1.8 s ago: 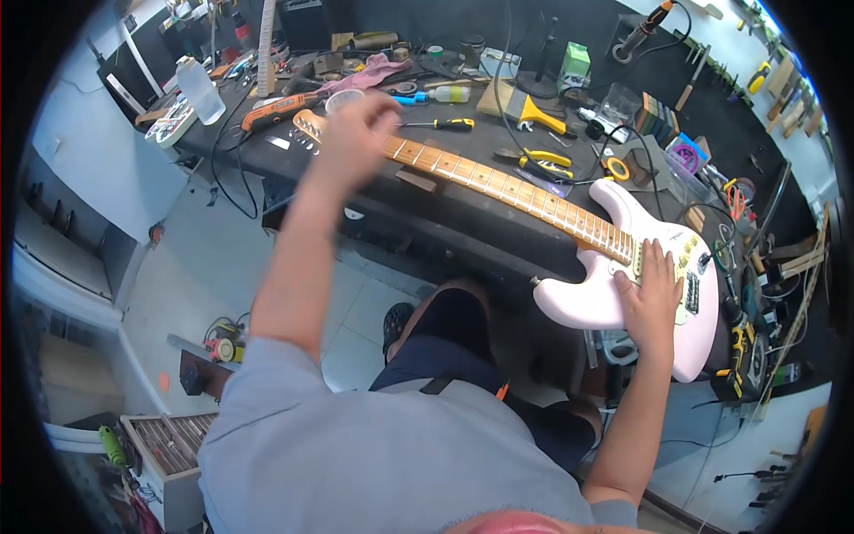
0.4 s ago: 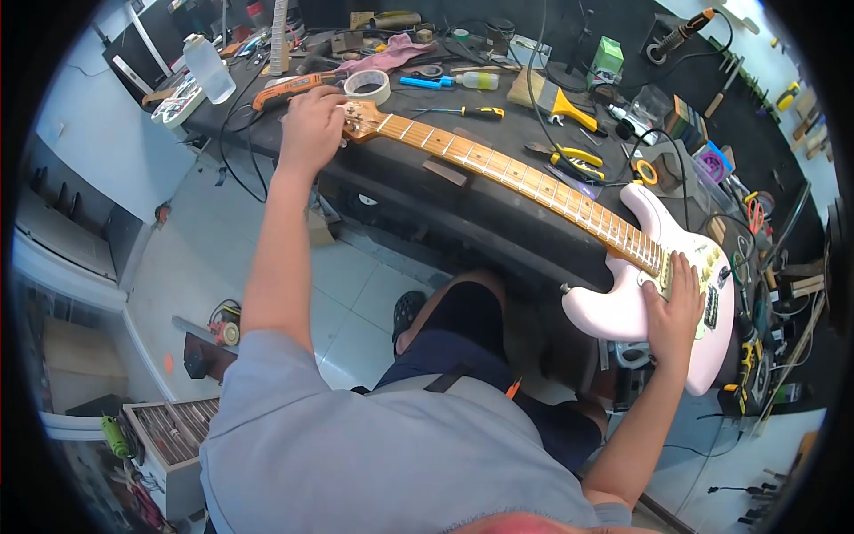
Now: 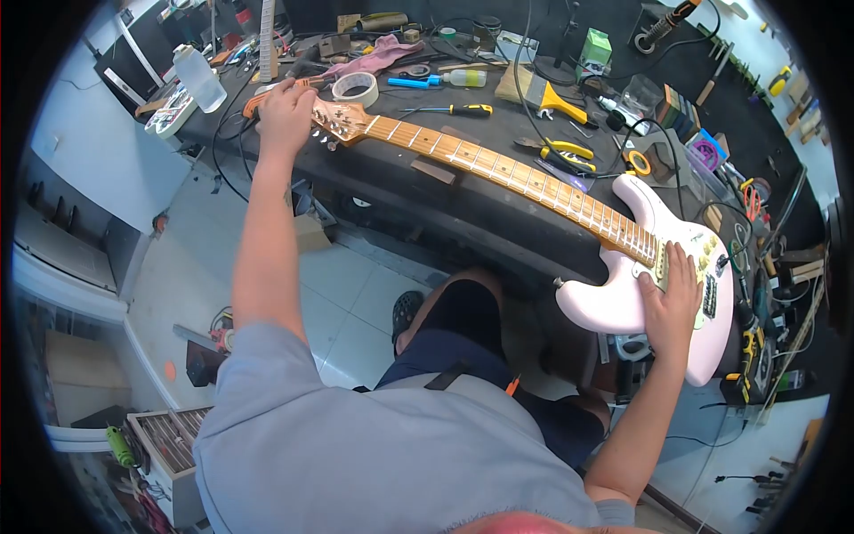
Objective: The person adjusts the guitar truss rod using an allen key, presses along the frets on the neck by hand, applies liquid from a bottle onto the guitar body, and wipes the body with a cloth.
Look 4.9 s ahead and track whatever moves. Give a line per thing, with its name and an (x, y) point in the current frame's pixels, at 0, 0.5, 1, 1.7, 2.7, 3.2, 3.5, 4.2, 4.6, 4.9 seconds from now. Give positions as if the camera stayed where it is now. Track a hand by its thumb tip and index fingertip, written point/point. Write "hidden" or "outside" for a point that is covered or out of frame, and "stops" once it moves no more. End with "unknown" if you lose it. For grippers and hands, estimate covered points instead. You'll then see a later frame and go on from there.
left hand: (307, 95)/(313, 91) (498, 237)/(509, 226) (522, 160)/(540, 174) (525, 163)/(543, 173) (538, 202)/(552, 185) (538, 203)/(552, 182) (536, 202)/(549, 180) (535, 239)/(545, 230) (439, 193)/(443, 146) (427, 208)/(434, 147)
right hand: (643, 276)/(673, 244) (643, 278)/(671, 246) (726, 333)/(728, 346) (719, 341)/(728, 352) (704, 312)/(721, 296) unknown

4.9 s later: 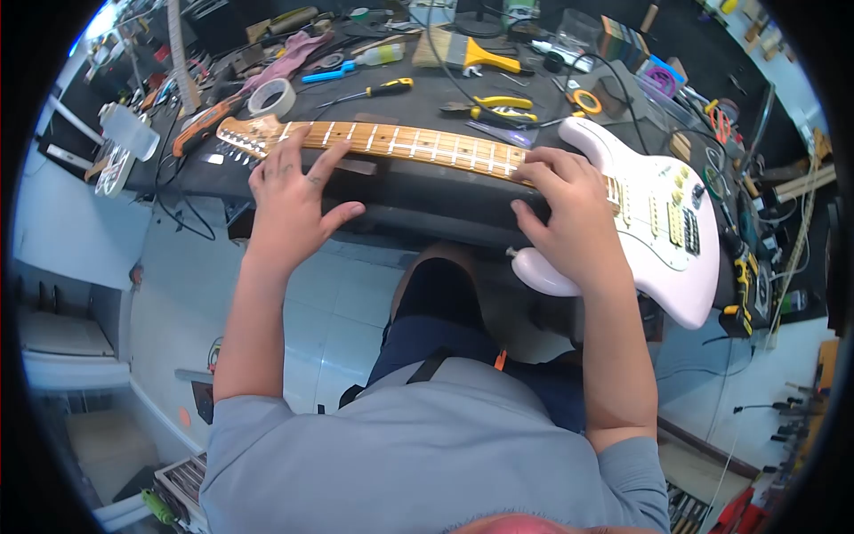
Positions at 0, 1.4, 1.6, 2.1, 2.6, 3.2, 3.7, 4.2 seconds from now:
left hand: (355, 205)/(345, 142) (353, 205)/(350, 136) (354, 210)/(352, 139) (357, 206)/(352, 135) (358, 203)/(354, 133) (368, 196)/(358, 129) (368, 193)/(359, 127) (370, 187)/(364, 120)
right hand: (526, 205)/(523, 180) (520, 198)/(515, 173) (520, 199)/(515, 175) (515, 199)/(512, 167) (513, 199)/(508, 163) (507, 199)/(504, 157) (501, 203)/(503, 152) (502, 200)/(503, 147)

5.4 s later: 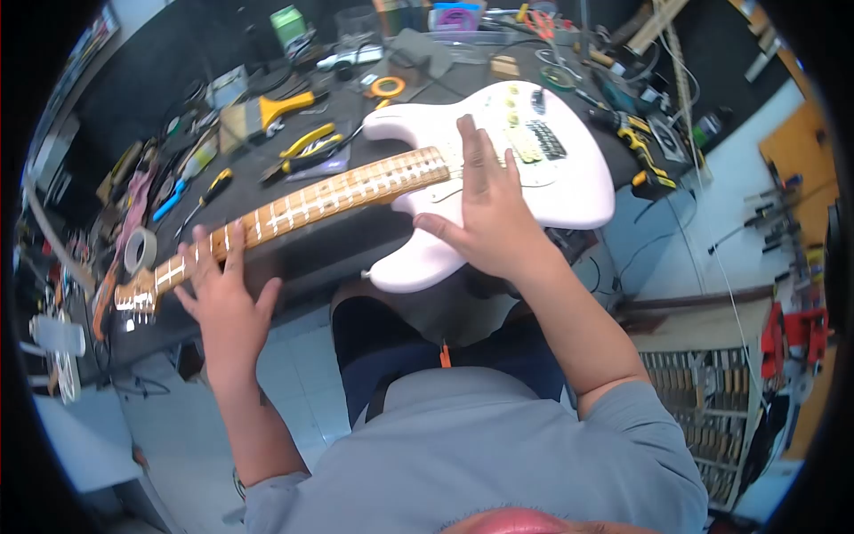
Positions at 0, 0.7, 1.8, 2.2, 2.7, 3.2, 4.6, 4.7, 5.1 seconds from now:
left hand: (262, 289)/(235, 222) (269, 278)/(241, 208) (286, 278)/(262, 206) (302, 270)/(282, 206) (311, 238)/(302, 189) (312, 245)/(317, 194) (500, 194)/(470, 204) (509, 226)/(485, 226) (425, 149)/(398, 179)
right hand: (415, 223)/(467, 119) (434, 213)/(470, 139) (456, 214)/(495, 118) (476, 270)/(478, 212) (484, 341)/(488, 335) (467, 348)/(465, 342) (606, 290)/(600, 287) (597, 281)/(593, 276) (554, 219)/(545, 215)

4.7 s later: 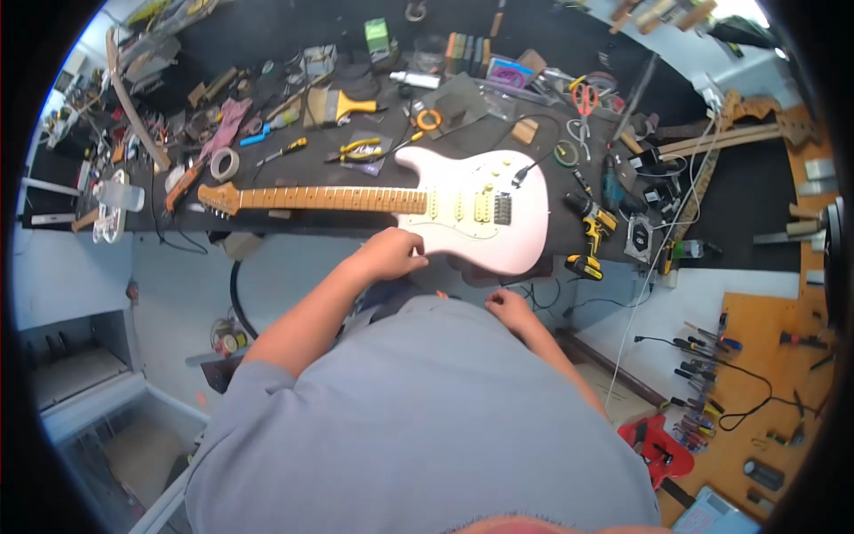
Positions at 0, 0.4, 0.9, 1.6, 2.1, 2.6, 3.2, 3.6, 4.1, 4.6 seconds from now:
left hand: (423, 263)/(417, 255) (398, 219)/(384, 224) (472, 284)/(467, 277) (434, 362)/(422, 368) (377, 395)/(371, 398) (315, 293)/(312, 295) (401, 357)/(393, 359) (414, 361)/(405, 365) (414, 370)/(406, 376) (420, 372)/(412, 377)
right hand: (486, 305)/(490, 301) (462, 264)/(465, 257) (530, 292)/(530, 287) (483, 317)/(481, 309) (456, 325)/(454, 319) (530, 323)/(533, 327) (655, 186)/(653, 196) (658, 182)/(660, 198) (653, 184)/(651, 200) (660, 180)/(661, 193)

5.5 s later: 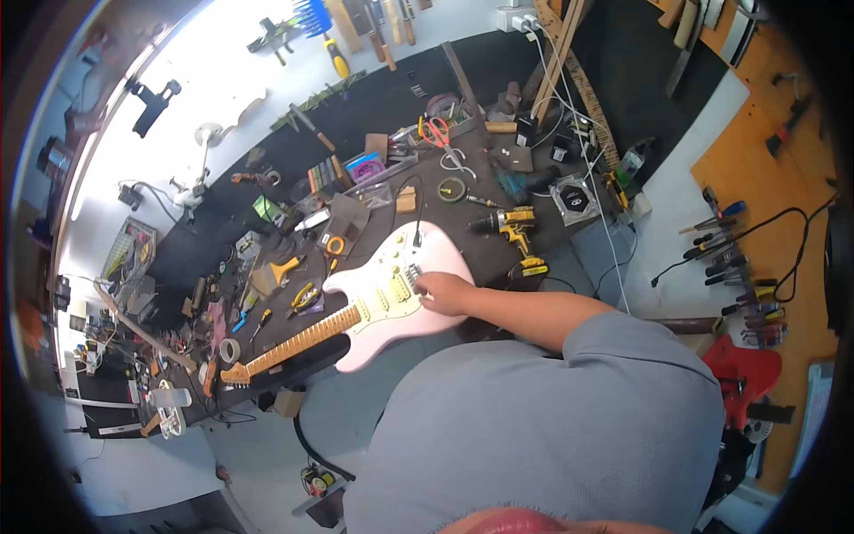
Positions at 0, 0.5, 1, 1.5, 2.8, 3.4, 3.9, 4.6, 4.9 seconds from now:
small clear squeeze bottle with yellow label: (250, 296) (250, 296) (250, 296) (250, 296) (250, 296) (250, 296) (250, 296) (229, 324) (263, 318)
left hand: (373, 448)/(374, 452) (369, 454)/(370, 458) (377, 415)/(372, 413) (423, 407)/(417, 407) (396, 451)/(396, 454) (353, 449)/(354, 452) (279, 341)/(282, 340) (236, 321)/(232, 320) (276, 321)/(261, 316)
right hand: (424, 298)/(419, 288) (441, 329)/(436, 307) (436, 319)/(429, 299) (446, 303)/(435, 285) (378, 256)/(386, 249) (374, 256)/(385, 244) (378, 262)/(386, 249) stops

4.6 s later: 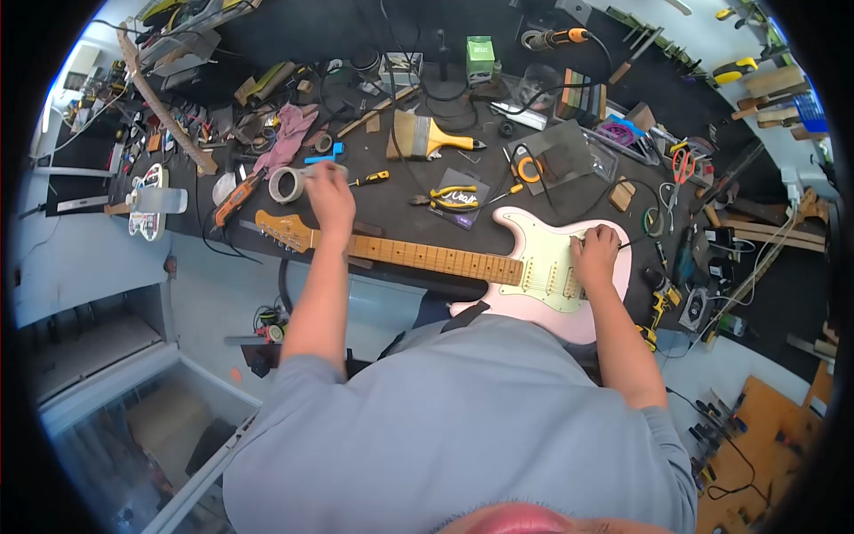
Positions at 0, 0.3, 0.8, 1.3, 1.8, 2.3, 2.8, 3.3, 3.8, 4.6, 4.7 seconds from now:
small clear squeeze bottle with yellow label: (327, 172) (423, 224) (547, 244) (551, 232) (567, 246) (577, 254) (571, 249) (552, 246) (576, 252) (586, 254) (586, 254)
left hand: (339, 172)/(333, 166) (432, 233)/(420, 219) (545, 255)/(549, 230) (546, 240)/(552, 223) (559, 255)/(575, 244) (569, 264)/(582, 243) (567, 256)/(574, 235) (553, 254)/(547, 233) (572, 259)/(579, 237) (578, 260)/(590, 240) (578, 261)/(589, 241)

